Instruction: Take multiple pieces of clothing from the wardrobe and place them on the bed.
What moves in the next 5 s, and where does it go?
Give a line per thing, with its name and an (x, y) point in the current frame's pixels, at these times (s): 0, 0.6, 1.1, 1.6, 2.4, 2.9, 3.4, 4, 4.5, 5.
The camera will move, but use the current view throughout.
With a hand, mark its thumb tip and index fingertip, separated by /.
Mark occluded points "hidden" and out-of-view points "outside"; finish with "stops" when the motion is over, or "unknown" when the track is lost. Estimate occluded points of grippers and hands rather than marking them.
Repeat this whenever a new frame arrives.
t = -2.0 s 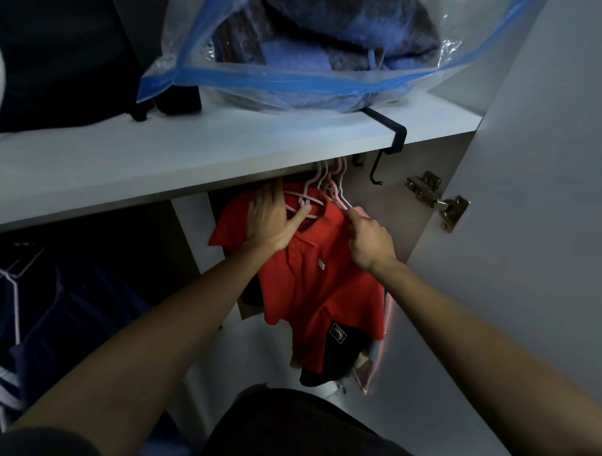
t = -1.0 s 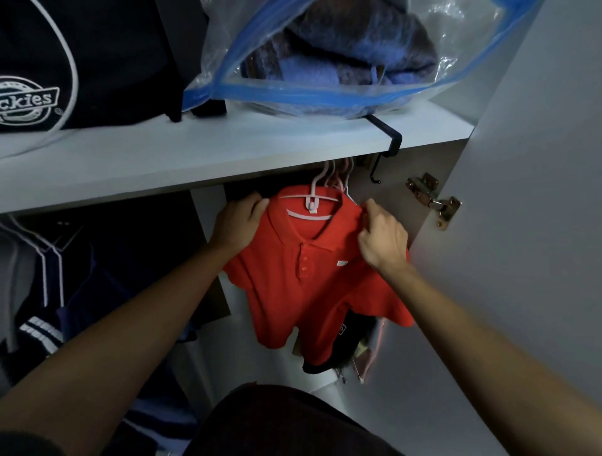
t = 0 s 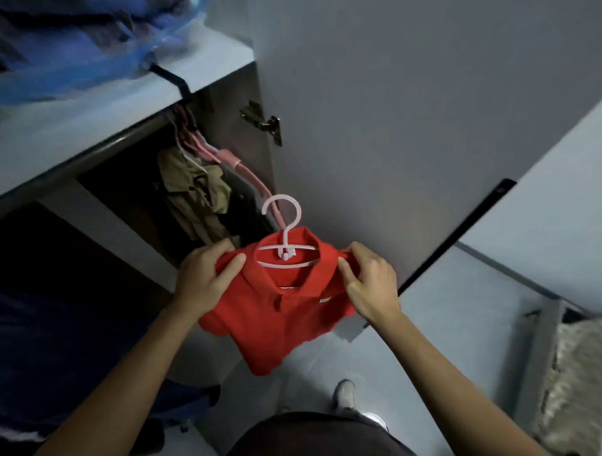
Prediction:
red polo shirt on hanger: (280, 310) (443, 423) outside outside outside outside stops
left hand: (243, 254)/(230, 266) (533, 417)/(494, 391) outside outside outside outside outside outside/(214, 431) outside (32, 411)/outside
right hand: (340, 261)/(344, 262) outside outside outside outside outside outside (341, 412)/(320, 360) (166, 378)/(148, 348) (40, 354)/(26, 332)

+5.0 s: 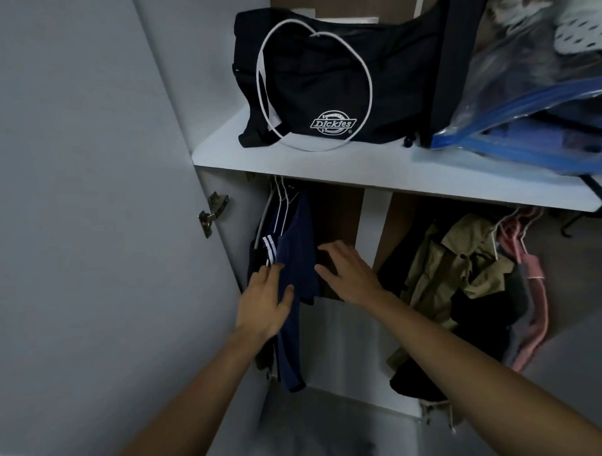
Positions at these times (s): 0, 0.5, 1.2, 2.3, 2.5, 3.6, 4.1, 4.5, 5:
blue shorts on white hanger: (296, 263) (293, 268) (292, 265) (247, 351) (235, 397) hidden hidden hidden hidden
left hand: (290, 284)/(282, 264) (288, 248)/(277, 243) (287, 232)/(280, 237) (201, 350)/(197, 371) (176, 426)/outside unknown
right hand: (316, 263)/(319, 246) (298, 215)/(298, 197) (287, 196)/(293, 199) (242, 275)/(259, 271) (217, 325)/(244, 313) unknown

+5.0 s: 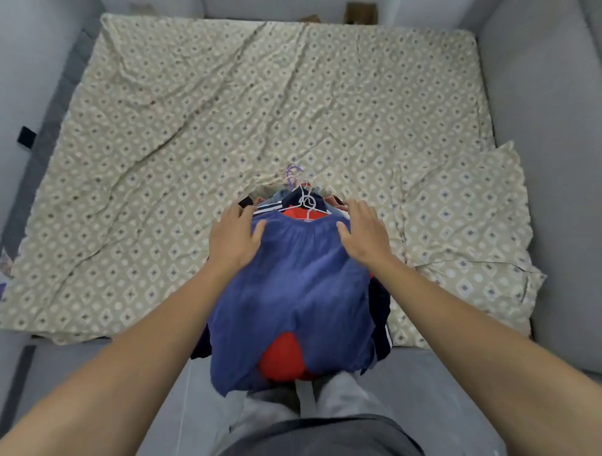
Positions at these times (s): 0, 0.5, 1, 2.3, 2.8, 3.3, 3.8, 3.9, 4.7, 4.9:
blue shorts on white hanger: (293, 291) (315, 330) stops
left hand: (260, 222)/(252, 211) (338, 273)/(342, 236) outside unknown
right hand: (341, 225)/(347, 209) (409, 311)/(443, 283) outside unknown

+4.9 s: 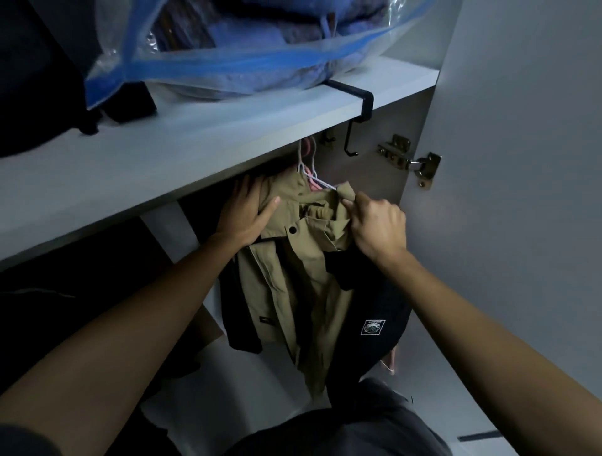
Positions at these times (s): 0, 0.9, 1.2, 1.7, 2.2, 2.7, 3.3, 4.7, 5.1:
khaki and black jacket on hanger: (306, 282) (431, 403) outside outside hidden hidden hidden hidden hidden
left hand: (277, 199)/(261, 182) (455, 310)/(428, 308) outside unknown
right hand: (348, 200)/(363, 210) outside outside unknown

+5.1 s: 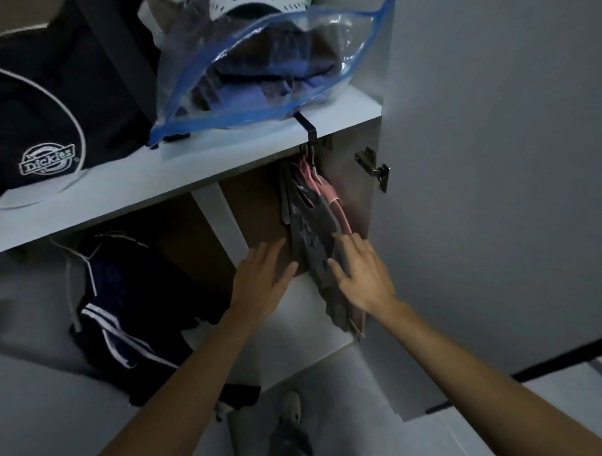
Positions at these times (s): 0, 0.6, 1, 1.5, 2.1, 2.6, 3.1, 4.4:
gray printed T-shirt on pink hanger: (318, 249) (315, 248) (314, 244) (311, 248) (346, 318) (426, 455) outside hidden
left hand: (294, 261)/(281, 240) (310, 186)/(292, 165) (311, 185)/(293, 168) (296, 183)/(283, 176) (311, 245)/(304, 256) (438, 376)/(422, 377) outside unknown
right hand: (330, 260)/(335, 237) (320, 228)/(326, 199) (339, 217)/(340, 201) (347, 215)/(347, 201) (431, 320)/(430, 318) outside unknown

